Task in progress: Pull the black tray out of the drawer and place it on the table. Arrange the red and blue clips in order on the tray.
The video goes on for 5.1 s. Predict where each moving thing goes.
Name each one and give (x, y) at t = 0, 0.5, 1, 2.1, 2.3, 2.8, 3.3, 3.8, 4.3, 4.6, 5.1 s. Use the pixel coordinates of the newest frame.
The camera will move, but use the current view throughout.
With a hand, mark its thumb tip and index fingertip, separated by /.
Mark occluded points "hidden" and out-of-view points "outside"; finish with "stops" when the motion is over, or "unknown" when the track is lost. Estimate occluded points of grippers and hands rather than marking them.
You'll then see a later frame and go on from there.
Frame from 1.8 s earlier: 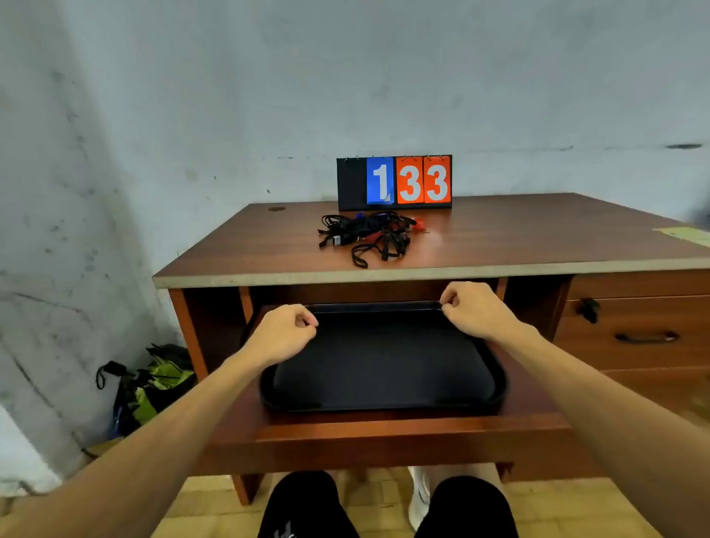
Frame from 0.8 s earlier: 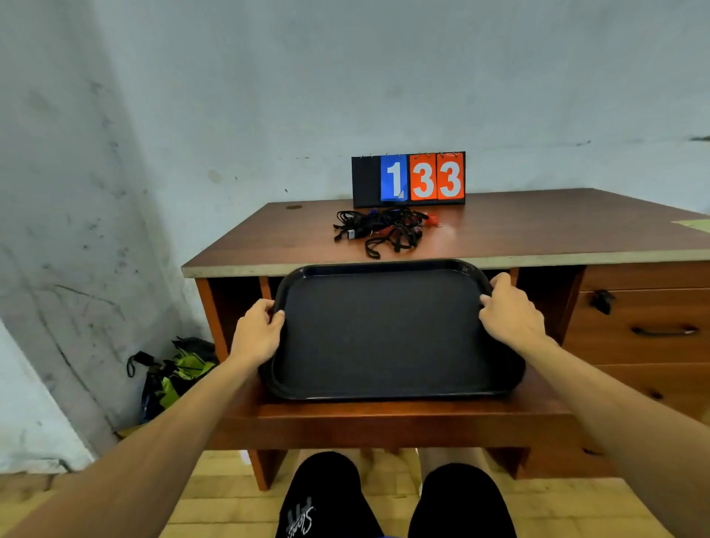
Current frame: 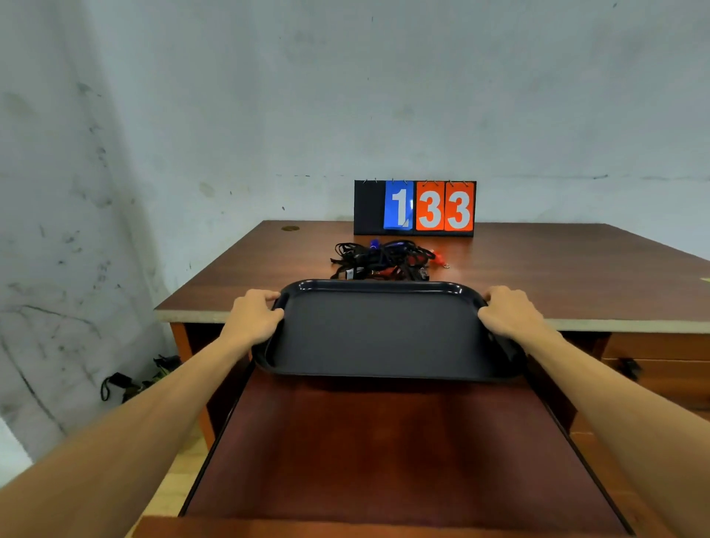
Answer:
black plastic tray: (385, 331) (385, 303) (386, 298) (389, 306) stops
black whistle: hidden hidden hidden hidden hidden hidden (385, 254) (335, 274) (331, 267) stops
red whistle: (437, 261) (437, 261) (437, 261) (437, 261) (437, 261) (419, 251) (398, 240) (358, 265) (350, 270) (350, 267) (341, 267)
left hand: (279, 307)/(283, 292) (299, 279)/(301, 269) (307, 273)/(306, 263) (395, 248)/(401, 245) (394, 250)/(399, 245) (407, 233)/(406, 225) (379, 246)/(382, 244) (332, 259)/(336, 259) (333, 254)/(339, 253) (333, 268)/(339, 252) (333, 267)/(334, 240)
right hand: (489, 312)/(485, 312) (474, 285)/(472, 283) (466, 270)/(468, 268) (420, 250)/(418, 254) (421, 251)/(418, 254) (424, 235)/(421, 233) (398, 233)/(398, 218) (355, 264)/(346, 257) (346, 263)/(339, 257) (343, 266)/(340, 245) (335, 270)/(337, 243)

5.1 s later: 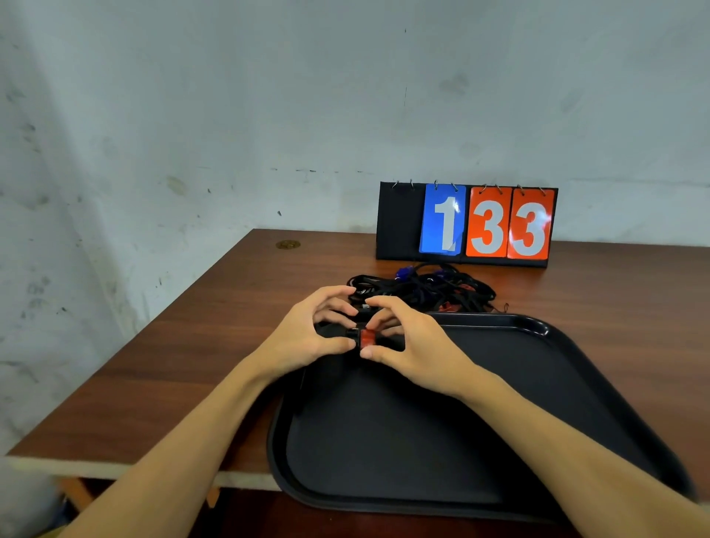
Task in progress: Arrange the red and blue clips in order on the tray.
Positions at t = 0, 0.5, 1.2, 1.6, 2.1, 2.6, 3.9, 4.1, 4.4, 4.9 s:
black whistle with gray tip: hidden hidden hidden hidden hidden (399, 270) (390, 337) (389, 338) stops
red whistle: hidden hidden (441, 308) (450, 295) (453, 288) (473, 275) (410, 334) (406, 336) (402, 339) (401, 339)
left hand: (355, 344)/(356, 291) (343, 296)/(353, 295) (387, 307)/(381, 303) (378, 292)/(372, 291) (358, 280)/(364, 258) (404, 266)/(411, 253) (372, 343)/(375, 312) (364, 349)/(368, 316) stops
right hand: (359, 352)/(361, 298) (449, 286)/(440, 286) (444, 302)/(445, 300) (450, 286)/(454, 280) (458, 281)/(461, 270) (479, 266)/(476, 262) (399, 342)/(399, 326) (396, 349)/(385, 310) (392, 349)/(385, 322) (390, 351)/(385, 324)

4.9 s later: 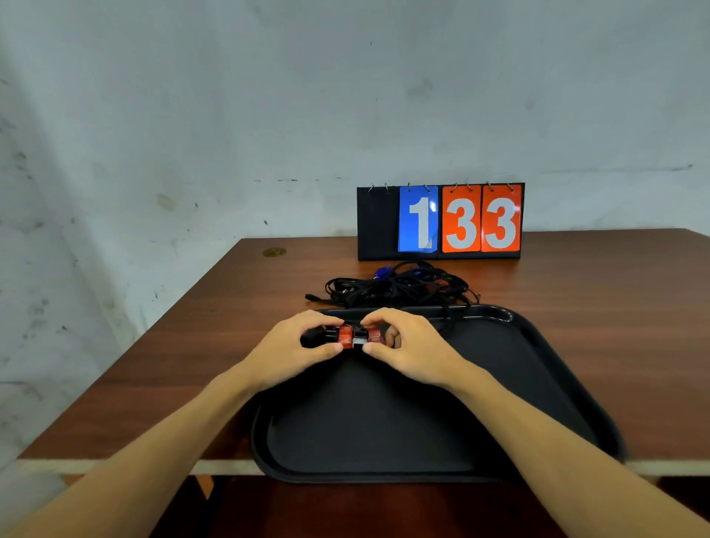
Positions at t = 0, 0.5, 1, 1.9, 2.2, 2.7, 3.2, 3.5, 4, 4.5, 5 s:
blue whistle: (384, 273) (384, 273) (384, 273) (377, 237) (389, 242) (384, 249) (387, 266) (392, 274) (412, 327) (420, 349) (416, 348)
blue whistle: hidden hidden (417, 271) (422, 249) (422, 255) (433, 256) (438, 241) (440, 235) (445, 342) (441, 347) (434, 350)
left hand: (342, 342)/(346, 317) (359, 272)/(365, 272) (385, 255)/(385, 260) (386, 244)/(388, 226) (404, 246)/(398, 233) (400, 250)/(401, 235) (392, 264)/(396, 250) (398, 276)/(400, 258) (418, 336)/(421, 307) (414, 353)/(423, 336) (421, 359)/(424, 333)
right hand: (363, 345)/(359, 320) (421, 275)/(417, 275) (418, 258)/(413, 259) (414, 253)/(412, 244) (413, 261)/(419, 252) (422, 240)/(424, 245) (440, 242)/(436, 231) (452, 233)/(448, 223) (451, 343)/(445, 327) (456, 346)/(435, 329) (431, 361)/(423, 331)

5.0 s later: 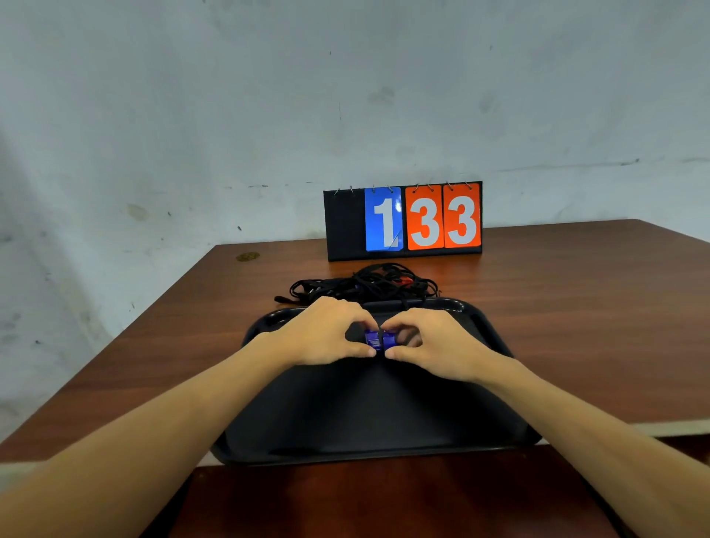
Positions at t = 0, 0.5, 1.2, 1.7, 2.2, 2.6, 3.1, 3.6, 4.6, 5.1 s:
blue whistle: (373, 341) (351, 331) (348, 330) (345, 337) stops
blue whistle: (389, 341) (364, 329) (360, 329) (359, 335) stops
blue whistle: hidden hidden hidden hidden hidden hidden (380, 287) (385, 275) (395, 249) (374, 241)
red whistle: (405, 282) (405, 282) (405, 282) (405, 282) (405, 282) (410, 279) (424, 265) (430, 264) (441, 261) (441, 243)
left hand: (376, 350)/(381, 326) (352, 343)/(359, 308) (355, 333)/(353, 311) (372, 263)/(371, 281) (380, 283)/(383, 282) (375, 290)/(386, 281) (368, 261)/(380, 255) (391, 277)/(393, 278) (394, 238)/(397, 231) (373, 228)/(370, 224)
right hand: (385, 351)/(379, 323) (361, 333)/(357, 314) (357, 338)/(353, 317) (422, 263)/(412, 268) (403, 278)/(401, 273) (410, 280)/(408, 268) (426, 263)/(423, 253) (423, 268)/(420, 260) (441, 248)/(440, 244) (452, 243)/(454, 235)

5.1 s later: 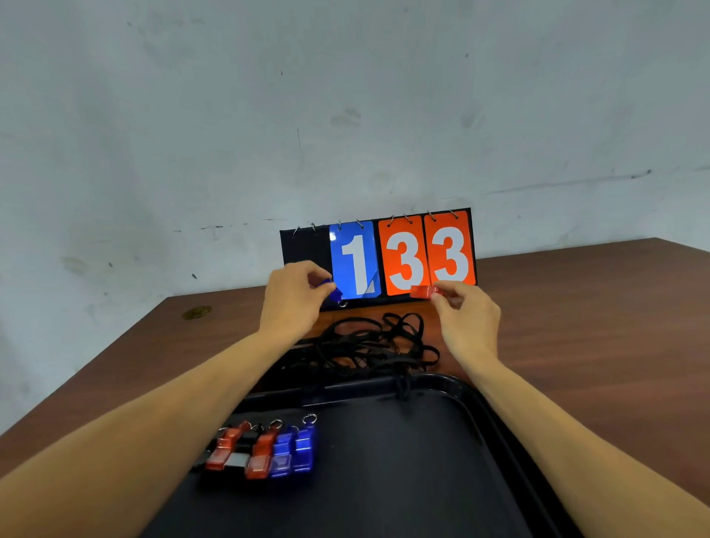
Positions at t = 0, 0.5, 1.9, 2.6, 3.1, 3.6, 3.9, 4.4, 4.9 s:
blue whistle: (334, 295) (325, 308) (345, 450) (322, 445) stops
red whistle: (423, 292) (372, 316) (379, 447) (342, 438) stops
bunch of black lanyards: (357, 348) (357, 348) (357, 348) (357, 348) (357, 348) (357, 348) (357, 348) (312, 355) (348, 345)
left hand: (332, 279)/(329, 273) (317, 299)/(316, 288) (342, 470)/(355, 405) (269, 473)/(283, 402) (277, 400)/(287, 374) (260, 346)/(274, 351) (254, 341)/(266, 338) (262, 368)/(272, 356) (280, 369)/(285, 356)
right hand: (436, 291)/(439, 279) (384, 300)/(371, 293) (366, 473)/(360, 442) (323, 461)/(318, 420) (336, 431)/(332, 385) (308, 352)/(296, 347) (277, 358)/(278, 346) (301, 335)/(311, 343) (352, 315)/(356, 283)

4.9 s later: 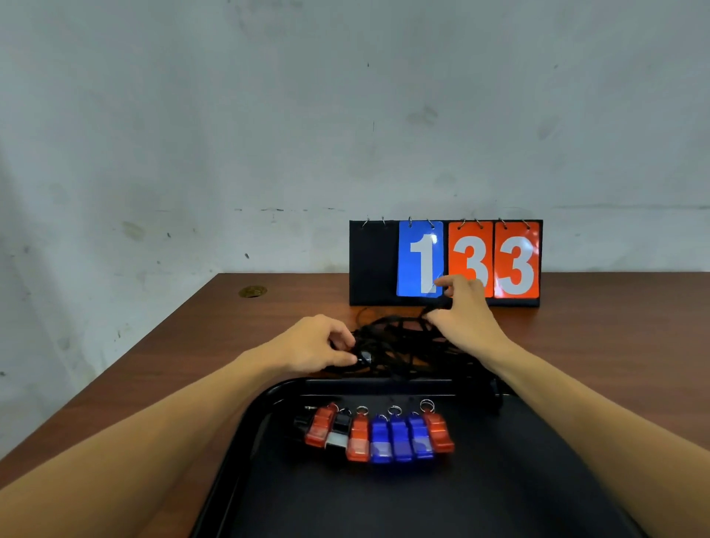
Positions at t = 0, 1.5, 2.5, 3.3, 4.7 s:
black whistle with gray tip: (361, 358) (320, 341) (332, 315) (429, 382) (476, 434)
bunch of black lanyards: (416, 342) (393, 364) (394, 368) outside outside
left hand: (357, 356)/(357, 344) (325, 350)/(326, 333) (337, 320)/(336, 286) (422, 357)/(400, 265) (337, 457)/(341, 408)
right hand: (428, 312)/(434, 281) (378, 320)/(371, 310) (364, 334)/(365, 323) (420, 396)/(400, 317) (450, 446)/(437, 403)

